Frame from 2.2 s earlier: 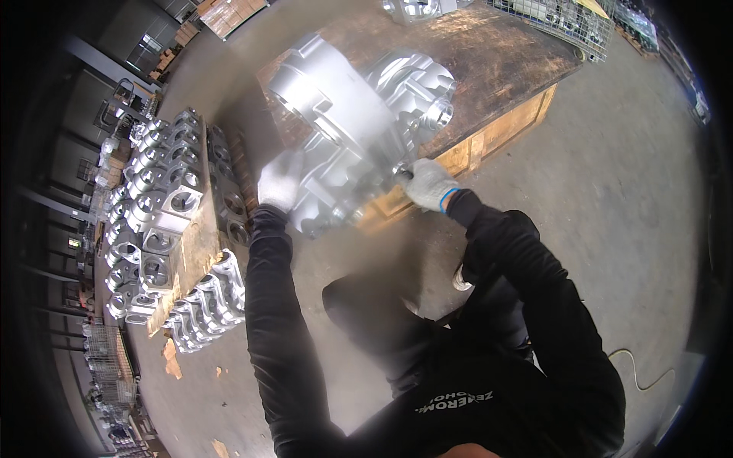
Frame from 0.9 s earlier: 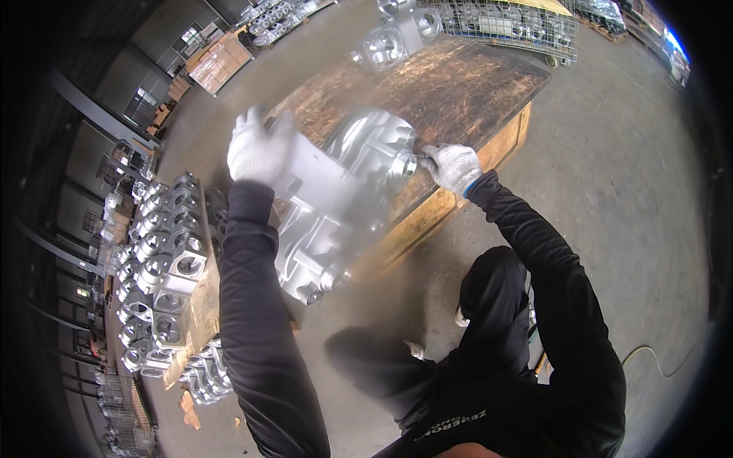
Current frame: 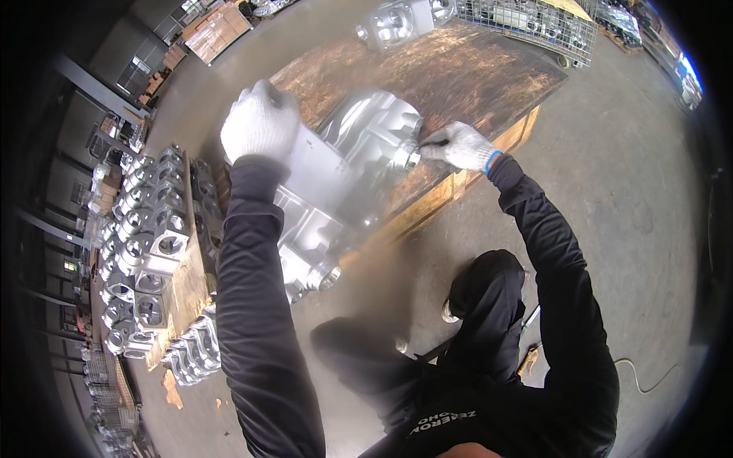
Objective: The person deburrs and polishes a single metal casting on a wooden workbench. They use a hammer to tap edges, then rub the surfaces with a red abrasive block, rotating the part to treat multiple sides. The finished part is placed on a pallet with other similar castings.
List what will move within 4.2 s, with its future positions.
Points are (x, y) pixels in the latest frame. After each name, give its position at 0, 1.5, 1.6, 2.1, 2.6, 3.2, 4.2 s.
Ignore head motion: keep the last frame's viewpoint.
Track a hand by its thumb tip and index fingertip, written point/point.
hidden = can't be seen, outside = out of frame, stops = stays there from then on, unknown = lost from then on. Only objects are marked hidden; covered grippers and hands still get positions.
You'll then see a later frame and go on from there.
large silver metal casting: (332, 183) (315, 208) (319, 205) (320, 206) (322, 209) (325, 208) (313, 206)
blue-handled deburring tool: (435, 144) (411, 252) (414, 246) (415, 236) (421, 253) (419, 237) (322, 144)
left hand: (282, 94)/(270, 98) (261, 137)/(249, 115) (262, 134)/(250, 115) (263, 131)/(255, 111) (260, 130)/(249, 109) (261, 129)/(247, 108) (249, 123)/(252, 110)
right hand: (425, 152)/(431, 148) (409, 262)/(414, 244) (414, 254)/(417, 238) (415, 244)/(416, 229) (415, 258)/(419, 243) (404, 249)/(408, 233) (316, 156)/(322, 140)

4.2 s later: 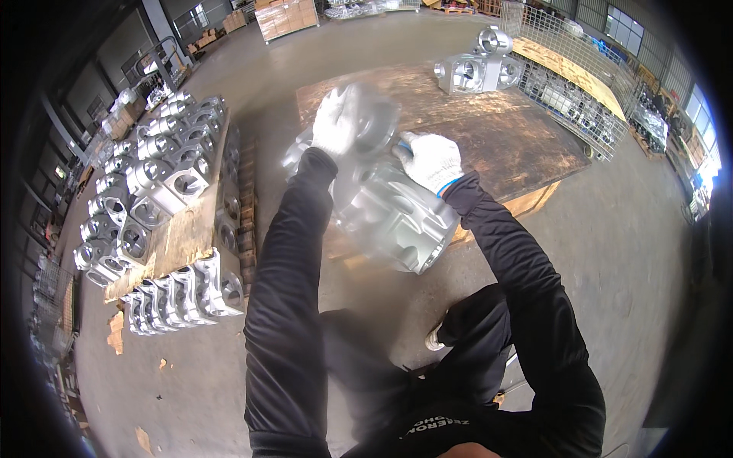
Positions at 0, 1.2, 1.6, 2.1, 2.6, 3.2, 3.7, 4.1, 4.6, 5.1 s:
blue-handled deburring tool: (403, 144) (414, 113) (406, 154) (455, 188) (415, 180) (423, 184) (450, 242) (432, 237) (424, 261) (417, 264)
left hand: (354, 99)/(356, 90) (364, 92)/(372, 87) (346, 90)/(352, 85) (357, 92)/(358, 86) (371, 99)/(365, 88) (391, 98)/(374, 107) (382, 104)/(349, 79) (424, 209)/(423, 202) (421, 208)/(413, 216) (420, 220)/(412, 231)
right hand: (396, 151)/(403, 142) (406, 116)/(410, 115) (400, 158)/(402, 153) (458, 195)/(452, 183) (413, 189)/(410, 167) (421, 190)/(410, 172) (446, 244)/(443, 228) (433, 250)/(425, 236) (423, 272)/(416, 261) (412, 268)/(416, 265)

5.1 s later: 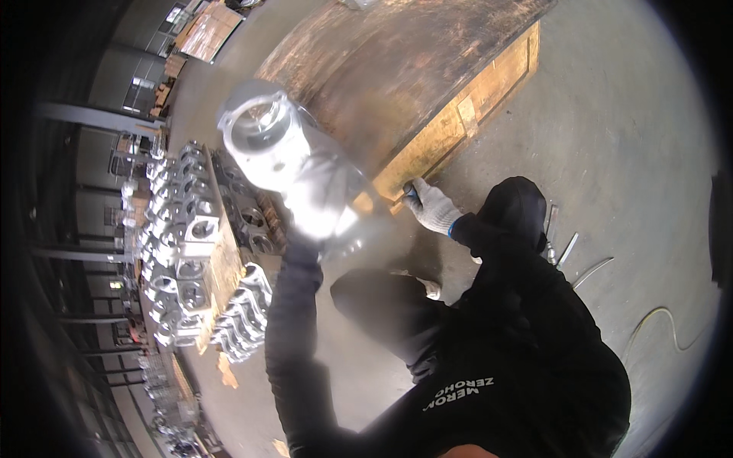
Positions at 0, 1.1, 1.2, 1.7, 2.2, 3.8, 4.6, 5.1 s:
large silver metal casting: (295, 169) (297, 169) (298, 168) (298, 169) (297, 167) (329, 117) (324, 114) (315, 115)
blue-handled deburring tool: (410, 191) hidden hidden (400, 235) (409, 231) (429, 153) (435, 151) (556, 167)
left hand: (342, 170)/(343, 183) (343, 198)/(346, 208) (343, 197)/(345, 207) (345, 185)/(346, 198) (341, 182)/(350, 178) (375, 56)/(364, 79) (378, 58)/(373, 76) (360, 59)/(347, 78)
right hand: (407, 198)/(410, 193) (373, 198)/(374, 201) (374, 200)/(374, 195) (399, 241)/(400, 235) (393, 239)/(394, 232) (423, 156)/(425, 151) (441, 159)/(446, 151) (549, 174)/(554, 166)

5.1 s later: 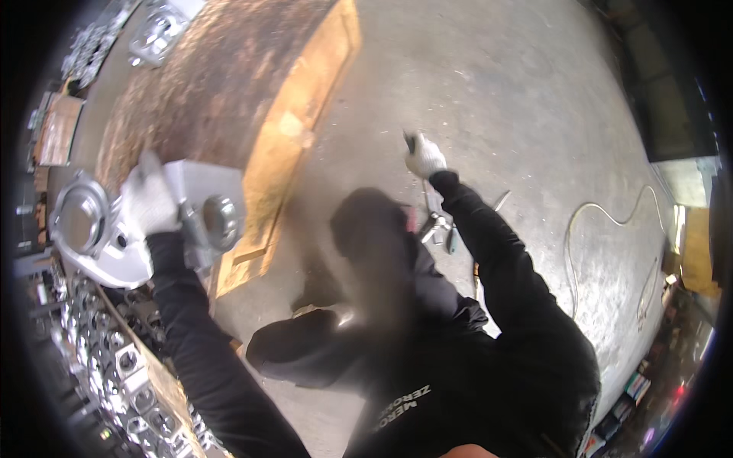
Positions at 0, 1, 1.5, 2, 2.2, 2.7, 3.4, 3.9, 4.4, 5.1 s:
large silver metal casting: (143, 223) (152, 235) (146, 220) stops
ball-peen hammer: (433, 226) (443, 228) (456, 208) (425, 157) (236, 285) (104, 393) (143, 321) (166, 299) outside (273, 444)
long flat steel file: (426, 197) (430, 198) (436, 197) (341, 117) (177, 202) (118, 278) (104, 241) (97, 236) (104, 232) (99, 246)
left hand: (148, 150)/(151, 170) (148, 174)/(148, 186) (165, 145)/(176, 164) (169, 201)/(148, 178) (193, 221)/(132, 205) (146, 186)/(180, 194) (100, 196)/(114, 186) (92, 196)/(114, 184) (96, 192)/(113, 184) (91, 208)/(107, 193)
right hand: (405, 153)/(408, 140) (425, 234)/(439, 232) (447, 215)/(449, 211) (424, 146)/(426, 127) (326, 174)/(325, 137) (170, 243)/(178, 195) (239, 211)/(253, 169) (241, 223)/(243, 211) (239, 276)/(281, 261) (271, 256)/(271, 242)

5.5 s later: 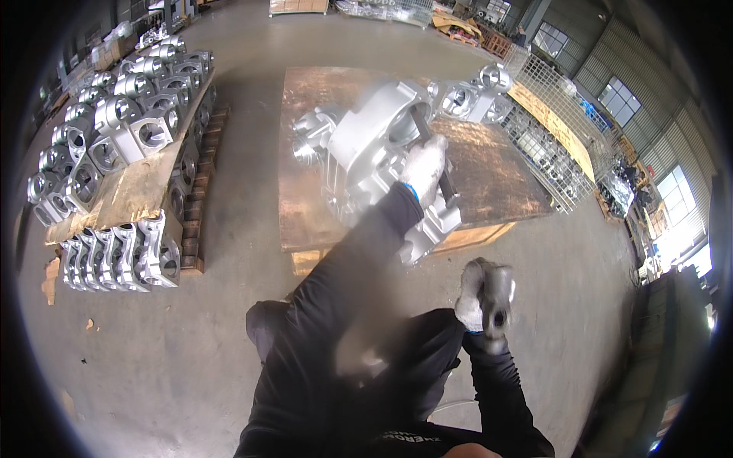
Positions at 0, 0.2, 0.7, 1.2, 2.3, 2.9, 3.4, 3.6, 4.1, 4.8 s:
ball-peen hammer: (496, 300) (504, 345) (471, 237) (497, 274) (534, 252) (516, 213) (526, 211) (540, 229) (529, 224) (509, 227)
long flat steel file: (435, 156) (435, 159) (435, 154) (441, 151) (449, 148) (454, 142) (456, 138) (456, 138) (448, 140) (419, 146)
left hand: (439, 136)/(446, 153) (440, 138)/(445, 149) (442, 136)/(448, 150) (445, 133)/(453, 147) (447, 125)/(454, 140) (454, 119)/(457, 133) (457, 117)/(459, 127) (454, 117)/(460, 130) (449, 116)/(454, 135) (436, 133)/(430, 150)
right hand: (463, 277)/(465, 273) (481, 288)/(481, 296) (454, 259)/(459, 234) (474, 260)/(474, 262) (503, 230)/(500, 242) (504, 216)/(503, 227) (502, 210)/(498, 214) (509, 208)/(507, 219) (504, 221)/(504, 228) (483, 227)/(486, 230)

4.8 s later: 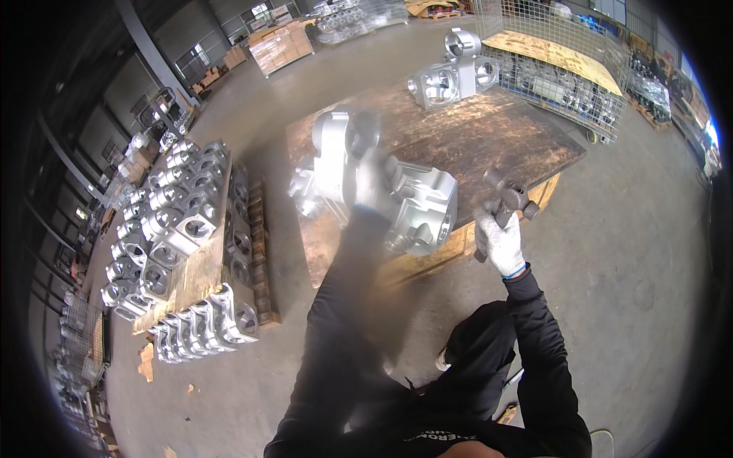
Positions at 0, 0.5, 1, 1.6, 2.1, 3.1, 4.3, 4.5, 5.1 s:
ball-peen hammer: (507, 200) (493, 212) (424, 245) (380, 255) (382, 267) (378, 222) (374, 267) (363, 308) (375, 225)
long flat steel file: (372, 166) (368, 163) (361, 162) stops
left hand: (384, 146)/(382, 165) (377, 154)/(372, 163) (367, 147)/(364, 161) (361, 148)/(359, 159) (360, 149)/(361, 162) (358, 149)/(359, 158) (354, 150)/(359, 161) (351, 150)/(359, 158) (346, 152)/(348, 157)
right hand: (477, 212)/(483, 214) (469, 221)/(471, 223) (435, 253)/(440, 236) (394, 270)/(402, 243) (401, 265)/(407, 243) (399, 240)/(405, 224) (391, 275)/(393, 239) (391, 279)/(392, 254) (375, 257)/(394, 228)

